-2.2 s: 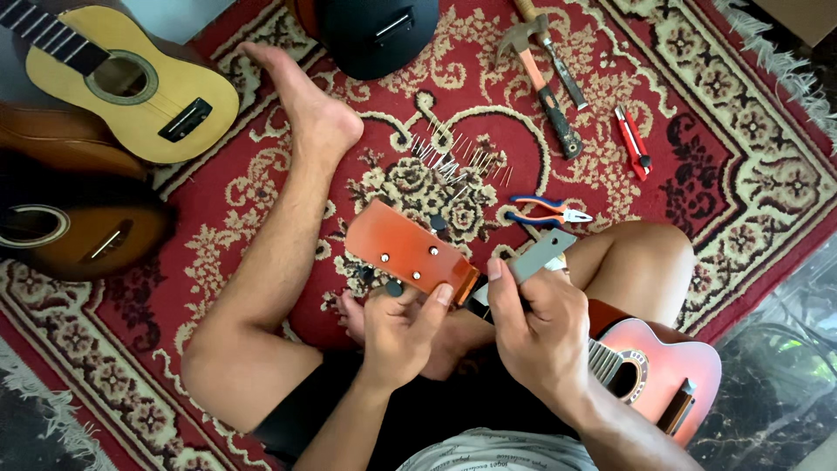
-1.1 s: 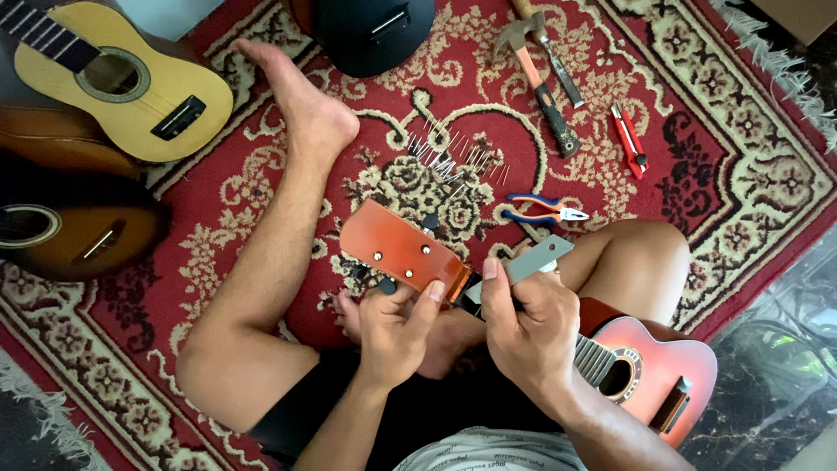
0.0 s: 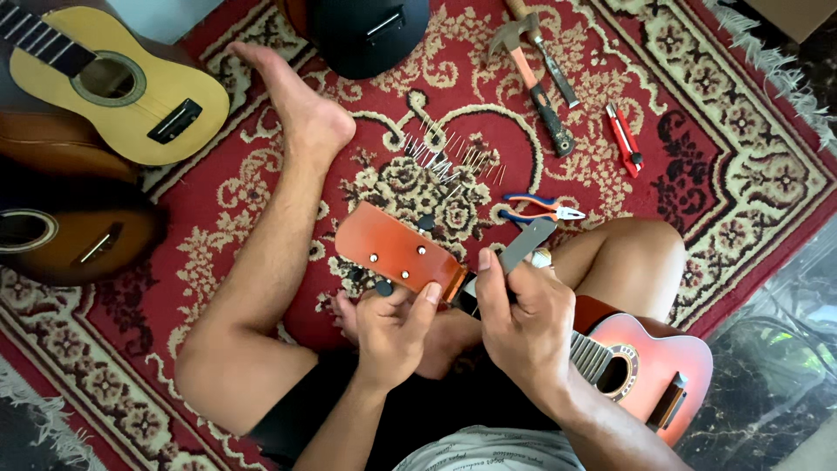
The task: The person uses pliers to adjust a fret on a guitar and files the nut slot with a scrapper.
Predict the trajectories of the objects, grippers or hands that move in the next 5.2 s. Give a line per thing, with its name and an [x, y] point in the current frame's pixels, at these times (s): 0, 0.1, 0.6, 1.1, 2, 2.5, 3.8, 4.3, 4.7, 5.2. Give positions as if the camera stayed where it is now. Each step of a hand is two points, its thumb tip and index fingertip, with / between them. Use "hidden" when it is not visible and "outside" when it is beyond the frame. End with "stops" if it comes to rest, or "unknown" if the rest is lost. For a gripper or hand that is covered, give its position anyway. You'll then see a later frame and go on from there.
red-orange sunburst ukulele: [585, 355] [585, 355] [583, 358] [584, 356] [579, 358] [579, 353] [578, 356] [576, 356] [577, 358] [628, 299]
flat grey metal scraper blade: [515, 254] [519, 250] [515, 263] [518, 252] [510, 270] [513, 252] [544, 310] [540, 312] [542, 304] [570, 278]
left hand: [433, 288]/[443, 299] [434, 288]/[444, 302] [431, 287]/[439, 308] [432, 290]/[441, 304] [432, 289]/[446, 285] [432, 289]/[444, 290] [432, 284]/[446, 286] [432, 288]/[446, 286] [360, 269]/[405, 273] [408, 280]/[403, 247]
right hand: [488, 258]/[520, 312] [493, 254]/[513, 308] [485, 263]/[522, 323] [491, 256]/[521, 315] [482, 269]/[514, 328] [487, 258]/[518, 314] [525, 305]/[503, 266] [539, 293]/[503, 259] [556, 296]/[525, 249] [575, 270]/[530, 230]

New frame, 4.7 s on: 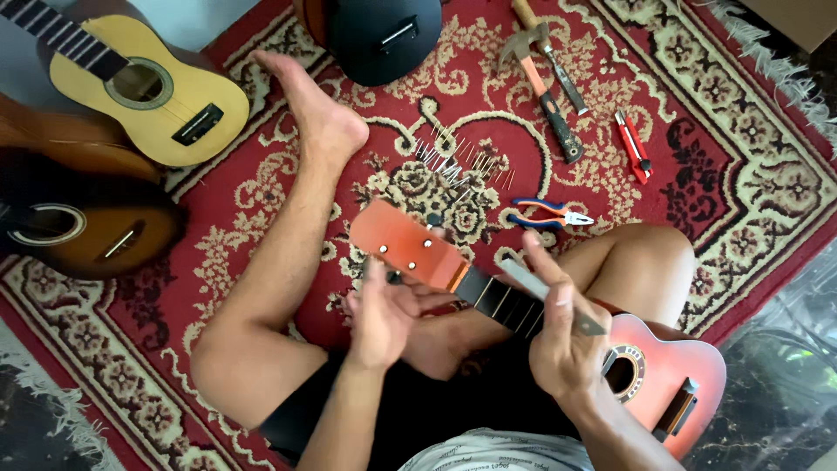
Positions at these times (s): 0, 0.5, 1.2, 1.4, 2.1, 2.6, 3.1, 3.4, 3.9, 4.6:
red-orange sunburst ukulele: [585, 349] [635, 292] [692, 267] [686, 274] [691, 285] [682, 285] [673, 284] [672, 284] [682, 278] [676, 277]
flat grey metal scraper blade: [551, 296] [578, 271] [660, 267] [649, 291] [648, 314] [631, 321] [610, 334] [604, 339] [631, 331] [610, 344]
left hand: [374, 263]/[417, 268] [420, 274]/[416, 243] [463, 273]/[437, 228] [486, 274]/[470, 235] [492, 297]/[474, 259] [477, 309]/[456, 268] [473, 306]/[459, 274] [471, 307]/[453, 273] [477, 299]/[460, 266] [474, 296]/[455, 263]
right hand: [564, 287]/[534, 244] [582, 263]/[539, 225] [679, 255]/[605, 222] [657, 270]/[595, 249] [629, 287]/[593, 267] [598, 286]/[605, 324] [586, 295]/[579, 325] [583, 301]/[576, 328] [603, 291]/[597, 335] [586, 304]/[577, 328]

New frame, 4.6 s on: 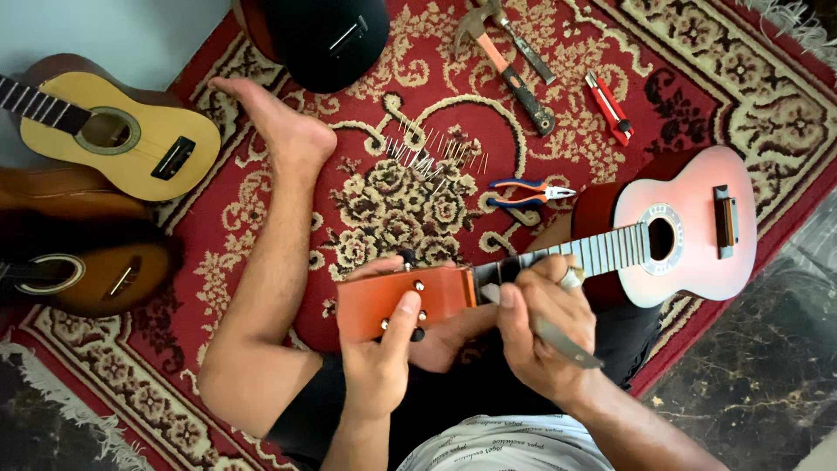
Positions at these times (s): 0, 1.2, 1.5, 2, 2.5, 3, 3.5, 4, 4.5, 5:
flat grey metal scraper blade: [541, 328] [537, 322] [540, 309] [541, 320] [538, 309] [530, 330] [550, 327] [538, 307] [536, 305] [533, 325]
right hand: [510, 291]/[513, 316] [506, 287]/[502, 307] [509, 272]/[519, 313] [507, 284]/[517, 322] [505, 272]/[512, 306] [500, 297]/[484, 294] [518, 296]/[518, 320] [503, 269]/[519, 308] [499, 267]/[518, 306] [501, 284]/[496, 291]

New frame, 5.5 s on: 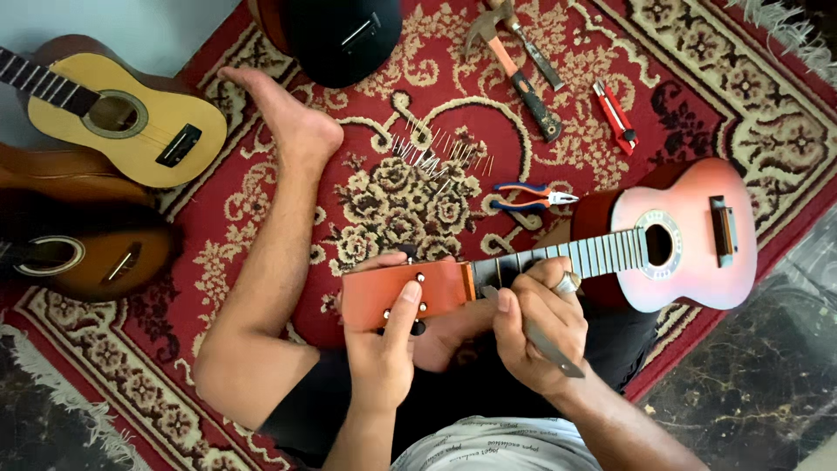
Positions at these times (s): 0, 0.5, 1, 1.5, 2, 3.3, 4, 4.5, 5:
red-orange sunburst ukulele: [603, 253] [607, 251] [603, 251] [607, 252] [606, 253] [609, 254] [606, 257] [606, 255] [607, 270]
flat grey metal scraper blade: [532, 332] [540, 314] [532, 320] [539, 315] [534, 321] [551, 318] [540, 325] [547, 332] [637, 267]
right hand: [506, 294]/[507, 313] [509, 275]/[519, 309] [502, 280]/[499, 294] [508, 276]/[509, 302] [504, 280]/[498, 294] [519, 275]/[530, 317] [510, 282]/[510, 308] [507, 294]/[524, 325] [618, 237]/[587, 253]

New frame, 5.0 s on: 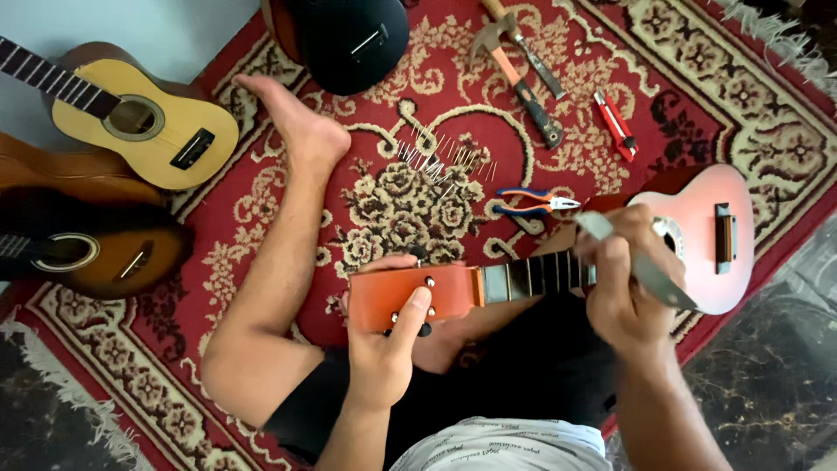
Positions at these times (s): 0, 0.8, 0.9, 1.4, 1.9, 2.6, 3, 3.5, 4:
red-orange sunburst ukulele: [605, 264] [526, 339] [508, 347] [478, 314] [488, 321] [460, 337] [456, 332] [456, 335] [507, 341]
flat grey metal scraper blade: [634, 260] [569, 313] [534, 328] [505, 291] [545, 225] [454, 226] [426, 227] stops
left hand: [420, 292]/[406, 267] [307, 279]/[298, 228] [296, 282]/[290, 231] [358, 277]/[357, 254] [360, 292]/[351, 274] [335, 309]/[328, 292] [335, 307]/[330, 294] [332, 298]/[337, 288] [402, 278]/[372, 258]
right hand: [617, 232]/[586, 249] [561, 290]/[540, 303] [536, 306]/[491, 295] [501, 275]/[474, 267] [522, 216]/[517, 230] [441, 250]/[471, 244] [473, 212]/[469, 209] [460, 205]/[457, 205] [436, 235]/[421, 227]

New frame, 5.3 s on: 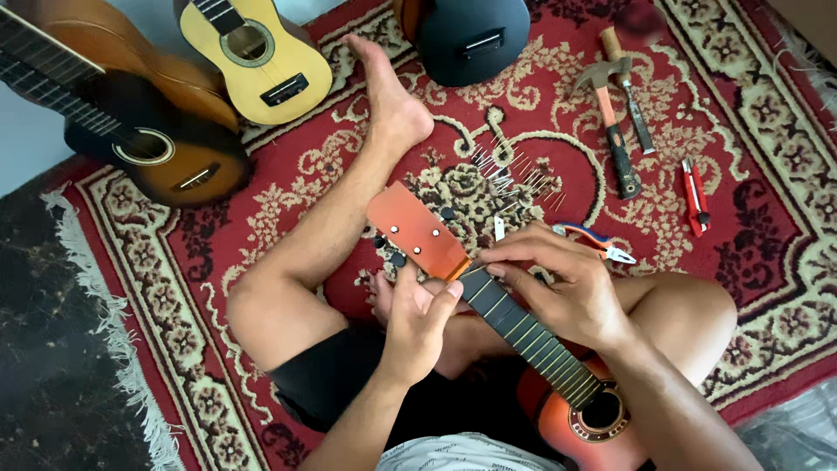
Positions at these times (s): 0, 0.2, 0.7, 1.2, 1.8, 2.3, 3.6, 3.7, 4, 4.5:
right hand: [493, 267]/[483, 257] [491, 266]/[483, 257] [491, 267]/[485, 253] [493, 269]/[485, 251] [493, 270]/[489, 254] [491, 262]/[485, 245] stops

